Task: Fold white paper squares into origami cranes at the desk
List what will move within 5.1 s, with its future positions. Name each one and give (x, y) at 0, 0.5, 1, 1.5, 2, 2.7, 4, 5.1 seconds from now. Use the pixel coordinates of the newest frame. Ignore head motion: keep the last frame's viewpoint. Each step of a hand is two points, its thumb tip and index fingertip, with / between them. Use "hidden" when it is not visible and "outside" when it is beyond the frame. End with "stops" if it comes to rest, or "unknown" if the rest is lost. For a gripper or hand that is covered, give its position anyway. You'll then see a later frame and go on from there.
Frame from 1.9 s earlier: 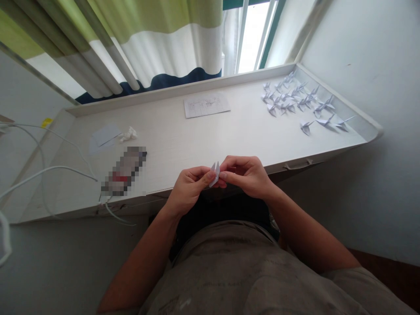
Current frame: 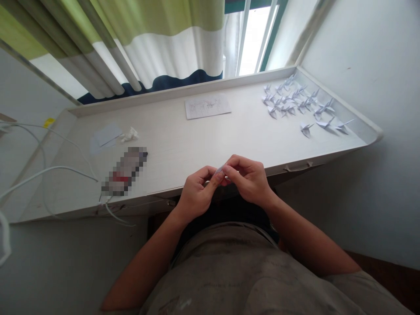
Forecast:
white origami crane: (220, 175) (221, 173) (220, 172) (214, 166) (217, 171) (217, 173) (217, 169) (217, 169)
left hand: (226, 173)/(225, 181) (227, 171)/(227, 176) (226, 173)/(224, 181) (219, 167)/(220, 167) (213, 164)/(214, 157) (214, 170)/(211, 166) (213, 168)/(210, 163) (213, 165)/(213, 166)
right hand: (221, 168)/(225, 176) (225, 162)/(227, 172) (224, 169)/(222, 165) (222, 162)/(222, 158) (218, 169)/(220, 177) (217, 173)/(217, 174) (216, 172)/(217, 171) (217, 171)/(217, 170)

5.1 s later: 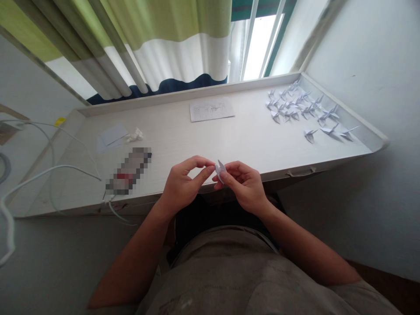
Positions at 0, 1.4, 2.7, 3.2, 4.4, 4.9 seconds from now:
white origami crane: (220, 171) (220, 171) (219, 172) (220, 170) (220, 165) (223, 151)
left hand: (215, 168)/(216, 169) (218, 168)/(216, 170) (217, 169)/(212, 172) (216, 164)/(206, 156) (216, 155)/(215, 159) (203, 143)/(204, 140)
right hand: (219, 173)/(219, 172) (220, 175)/(220, 173) (220, 175)/(220, 175) (220, 174)/(219, 173) (222, 168)/(225, 161) (225, 154)/(229, 153)

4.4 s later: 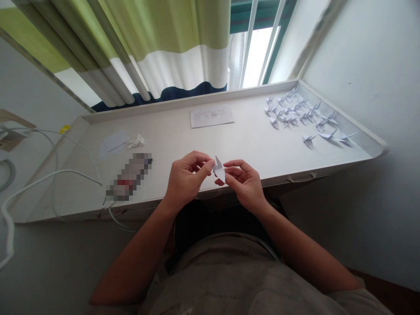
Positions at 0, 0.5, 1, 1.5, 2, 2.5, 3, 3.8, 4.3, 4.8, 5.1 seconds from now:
white origami crane: (219, 171) (222, 158) (233, 142) (298, 122) (301, 122) (297, 128) (294, 128) stops
left hand: (214, 162)/(214, 166) (202, 150)/(203, 147) (239, 147)/(234, 147) (302, 125)/(297, 126) (304, 118)/(303, 121) (293, 118)/(298, 117) (277, 122)/(279, 117) (280, 117)/(284, 114) (247, 123)/(249, 118) (121, 180)/(116, 172) (141, 173)/(133, 160)
right hand: (221, 175)/(224, 167) (224, 161)/(228, 160) (238, 147)/(241, 144) (310, 118)/(306, 117) (310, 118)/(305, 121) (305, 122)/(301, 124) (304, 122)/(298, 122) (287, 123)/(282, 120) (258, 130)/(254, 128) (152, 158)/(141, 145) (166, 159)/(155, 145)

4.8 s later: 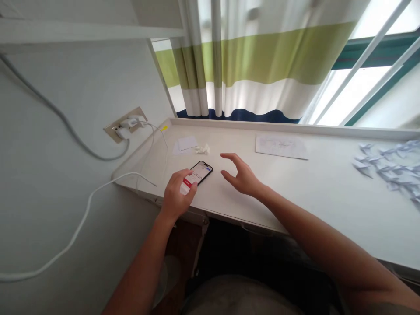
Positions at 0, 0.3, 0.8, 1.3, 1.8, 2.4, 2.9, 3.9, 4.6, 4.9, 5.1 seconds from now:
white paper square: (187, 143) (187, 143) (187, 143) (187, 143) (187, 143) (187, 143) (190, 143) (190, 133) (286, 154) (300, 158) (292, 154)
left hand: (194, 182)/(193, 173) (210, 181)/(208, 168) (190, 173)/(188, 164) (195, 172)/(197, 165) (200, 167)/(204, 160) (200, 168)/(204, 164) (196, 162)/(203, 165) (186, 151)/(194, 151) (280, 158)/(269, 151) (296, 158)/(284, 155) (287, 154)/(277, 152)
right hand: (223, 172)/(219, 157) (234, 177)/(229, 161) (218, 170)/(211, 158) (200, 151)/(193, 145) (194, 147)/(188, 141) (196, 149)/(192, 148) (194, 146)/(195, 150) (201, 130)/(198, 131) (304, 150)/(310, 138) (308, 156)/(301, 159) (296, 153)/(291, 153)

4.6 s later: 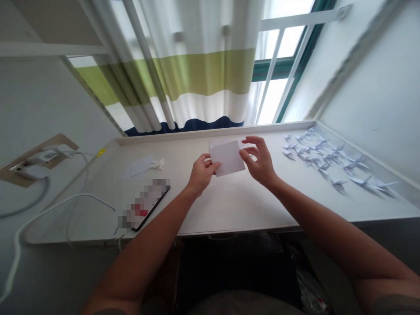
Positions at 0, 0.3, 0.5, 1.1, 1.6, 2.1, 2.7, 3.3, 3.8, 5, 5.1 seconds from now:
white paper square: (227, 158) (242, 158) (237, 155) (235, 159) (239, 164) (239, 164) (238, 161) (239, 158) (238, 158) (236, 153) (235, 154)
left hand: (224, 162)/(216, 158) (240, 158)/(232, 157) (233, 156)/(226, 155) (230, 155)/(227, 153) (239, 162)/(230, 150) (239, 162)/(235, 165) (239, 160)/(237, 165) (240, 163)/(238, 167) (239, 162)/(237, 167) (237, 158)/(234, 163) (236, 157)/(234, 163)
right hand: (239, 152)/(242, 140) (247, 155)/(244, 158) (239, 154)/(237, 154) (241, 156)/(242, 156) (240, 160)/(239, 164) (239, 153)/(236, 159) (241, 150)/(240, 155) (242, 149)/(240, 159) (241, 151)/(241, 163) (237, 157)/(244, 168) (235, 158)/(242, 164)

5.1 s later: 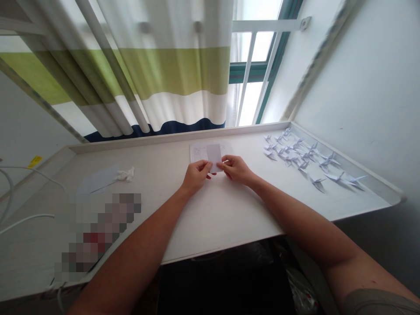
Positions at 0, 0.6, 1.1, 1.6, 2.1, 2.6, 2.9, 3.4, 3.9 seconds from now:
white paper square: (215, 158) (219, 158) (215, 162) (215, 166) (220, 175) (218, 168) stops
left hand: (216, 161)/(215, 168) (214, 159)/(205, 168) (213, 162)/(209, 161) (214, 166)/(208, 157) (218, 165)/(215, 161) (216, 163)/(214, 169) (216, 162)/(215, 164) stops
right hand: (215, 162)/(223, 168) (220, 158)/(220, 165) (220, 160)/(217, 157) (220, 163)/(219, 158) (216, 170)/(217, 173) (220, 158)/(220, 163) stops

